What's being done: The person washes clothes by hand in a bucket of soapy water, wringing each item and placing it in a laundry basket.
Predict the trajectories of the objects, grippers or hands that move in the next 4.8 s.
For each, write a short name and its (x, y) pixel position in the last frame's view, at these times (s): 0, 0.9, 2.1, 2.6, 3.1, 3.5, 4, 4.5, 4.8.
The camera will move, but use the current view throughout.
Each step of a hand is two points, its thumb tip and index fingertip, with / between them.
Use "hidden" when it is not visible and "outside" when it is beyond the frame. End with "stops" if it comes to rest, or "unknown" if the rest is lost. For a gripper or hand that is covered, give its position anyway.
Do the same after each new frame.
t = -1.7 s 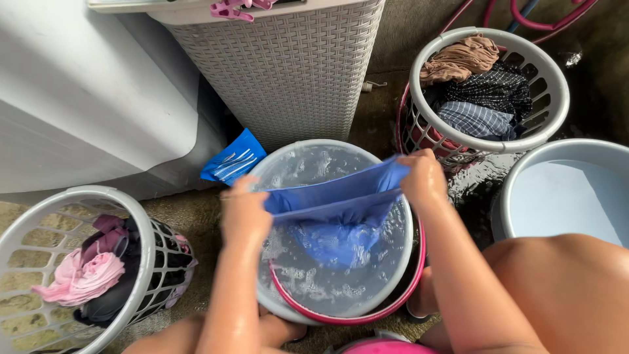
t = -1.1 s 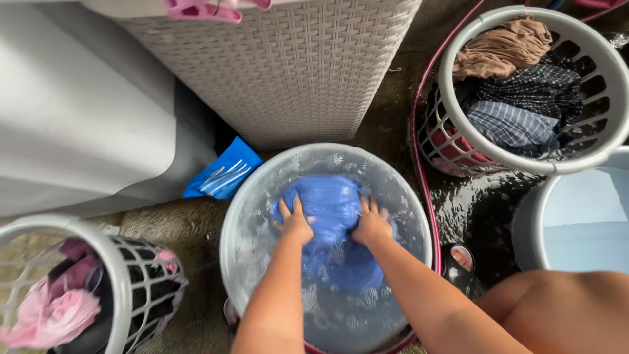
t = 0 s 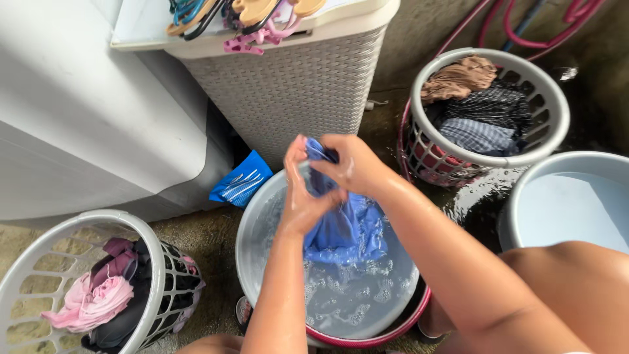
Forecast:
blue garment: (337, 211) (361, 176) (337, 190) (342, 215) (209, 249) (107, 274) (138, 273) stops
small purple-grey garment: hidden hidden hidden hidden hidden hidden (337, 253) (328, 243) (327, 231)
left hand: (346, 188)/(306, 145) (364, 178)/(364, 150) (295, 165)/(299, 170) (361, 188)/(354, 204) (311, 235)/(312, 230) (190, 229)/(165, 197) (327, 237)/(331, 239) (308, 223)/(305, 231) (327, 214)/(335, 220)
right hand: (314, 167)/(315, 154) (339, 203)/(362, 165) (364, 167)/(361, 173) (322, 282)/(323, 278) (300, 293)/(296, 291) (323, 208)/(298, 202) (330, 240)/(325, 243) (330, 227)/(335, 230) (320, 210)/(330, 230)

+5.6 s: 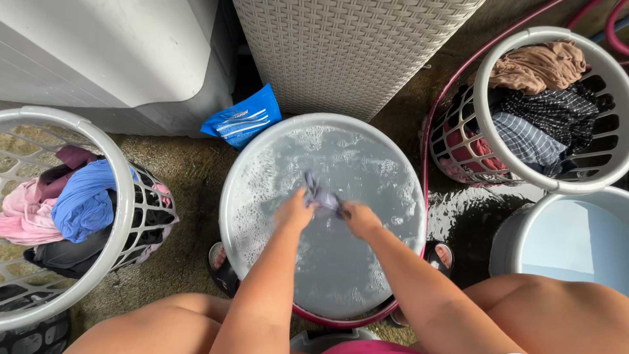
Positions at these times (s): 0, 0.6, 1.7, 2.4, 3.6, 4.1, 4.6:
small purple-grey garment: (322, 196) (329, 188) (359, 177) hidden hidden (11, 252) (11, 252)
left hand: (315, 201)/(303, 186) (298, 175)/(280, 161) (360, 181)/(356, 185) (374, 142)/(357, 162) (119, 172)/(75, 131) (219, 170)/(206, 134) (232, 186)/(226, 155)
right hand: (344, 215)/(343, 212) (368, 179)/(370, 184) (380, 142)/(364, 152) (295, 243)/(297, 233) (405, 230)/(409, 225) unknown

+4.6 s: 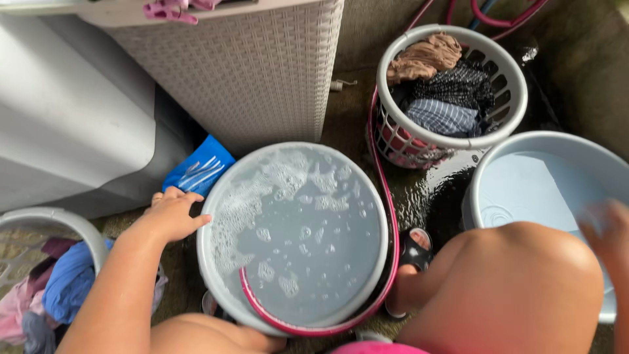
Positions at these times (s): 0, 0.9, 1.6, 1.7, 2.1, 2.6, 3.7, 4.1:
tan garment: (425, 57) (428, 62) (431, 62) (435, 64) (439, 78) (456, 24) (275, 194) (308, 201)
black garment with white dashes: (455, 87) (476, 86) (439, 105) (458, 87) (451, 100) (450, 82) (282, 253) (303, 257)
plain black garment: (404, 93) (404, 93) (404, 93) (404, 93) (405, 91) (408, 86) (341, 139) (370, 137)
left hand: (209, 220)/(199, 196) (211, 207)/(204, 191) (228, 208)/(221, 187) (228, 206)/(221, 187) (230, 202)/(222, 184) (239, 194)/(233, 171) (265, 228)/(269, 208) (236, 248)/(243, 212)
right hand: (569, 180)/(585, 189) (437, 93)/(448, 65) (418, 110)/(412, 65) (411, 120)/(400, 82) (409, 103)/(398, 87) (473, 54)/(476, 29) (279, 229)/(273, 215) (313, 211)/(303, 190)

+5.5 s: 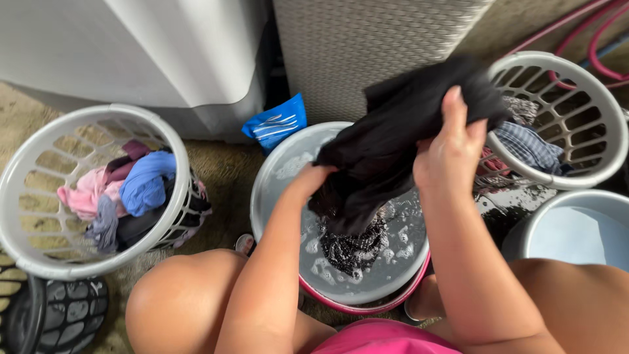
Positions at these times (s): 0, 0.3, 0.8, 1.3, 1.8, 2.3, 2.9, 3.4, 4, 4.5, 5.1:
plain black garment: (398, 133) (344, 170) (344, 171) (353, 205) (340, 184) (352, 201) (413, 146) (362, 175) (349, 193) (370, 162) (455, 86)
left hand: (339, 171)/(334, 166) (325, 155)/(321, 161) (306, 133)/(313, 144) (280, 167)/(269, 164) (321, 217)/(323, 181) (335, 212)/(339, 195) (282, 115)/(304, 55) (305, 163)/(316, 150) (315, 208)/(321, 177) (348, 151)/(354, 128) (363, 175)/(347, 155)
right hand: (450, 99)/(451, 90) (353, 196)/(351, 175) (377, 163)/(372, 155) (417, 191)/(413, 188) (355, 213)/(363, 181) (383, 212)/(373, 186) (519, 133)/(495, 104) (411, 185)/(405, 167) (367, 214)/(377, 192) (364, 173)/(377, 127) (593, 2)/outside

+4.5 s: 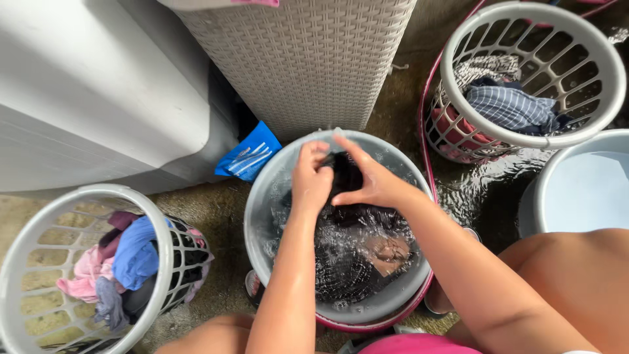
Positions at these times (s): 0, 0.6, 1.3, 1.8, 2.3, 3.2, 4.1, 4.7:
plain black garment: (344, 179) (386, 91) (370, 187) (359, 213) (344, 160) (366, 214) (336, 174) (351, 213)
left hand: (324, 170)/(323, 146) (348, 188)/(326, 173) (361, 177)/(367, 140) (352, 251)/(348, 217) (338, 196)/(311, 154) (335, 217)/(332, 205) (337, 169)/(325, 117) (315, 219)/(295, 188)
right hand: (341, 192)/(339, 143) (437, 13)/outside (366, 198)/(373, 140) (372, 242)/(367, 214) (355, 164)/(362, 115) (377, 222)/(374, 204) (346, 216)/(342, 100) (362, 240)/(354, 217)

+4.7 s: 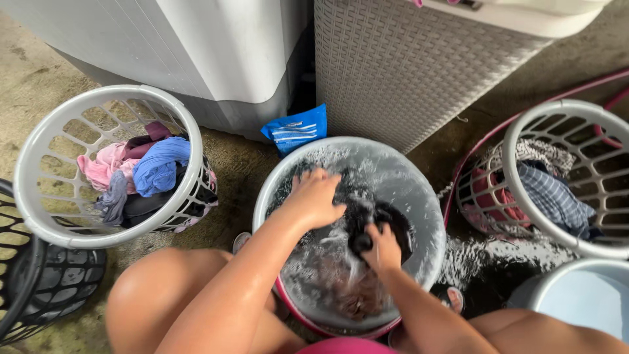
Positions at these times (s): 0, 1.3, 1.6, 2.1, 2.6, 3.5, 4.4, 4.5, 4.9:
plain black garment: (371, 221) (415, 185) (369, 184) (349, 130) (374, 97) (322, 142) (306, 136) (316, 137) (280, 137)
left hand: (346, 208)/(339, 173) (402, 233)/(418, 222) (367, 209)/(405, 182) (372, 134)/(358, 125) (378, 211)/(344, 126) (336, 146)/(341, 125) (294, 125)/(303, 114) (305, 125)/(314, 118) (322, 125)/(327, 134)
right hand: (364, 252)/(367, 227) (423, 199)/(448, 174) (384, 159)/(391, 146) (324, 189)/(331, 176) (359, 129)/(379, 112) (374, 182)/(338, 163) (366, 140)/(328, 139) (389, 130)/(359, 128) (319, 186)/(295, 173)

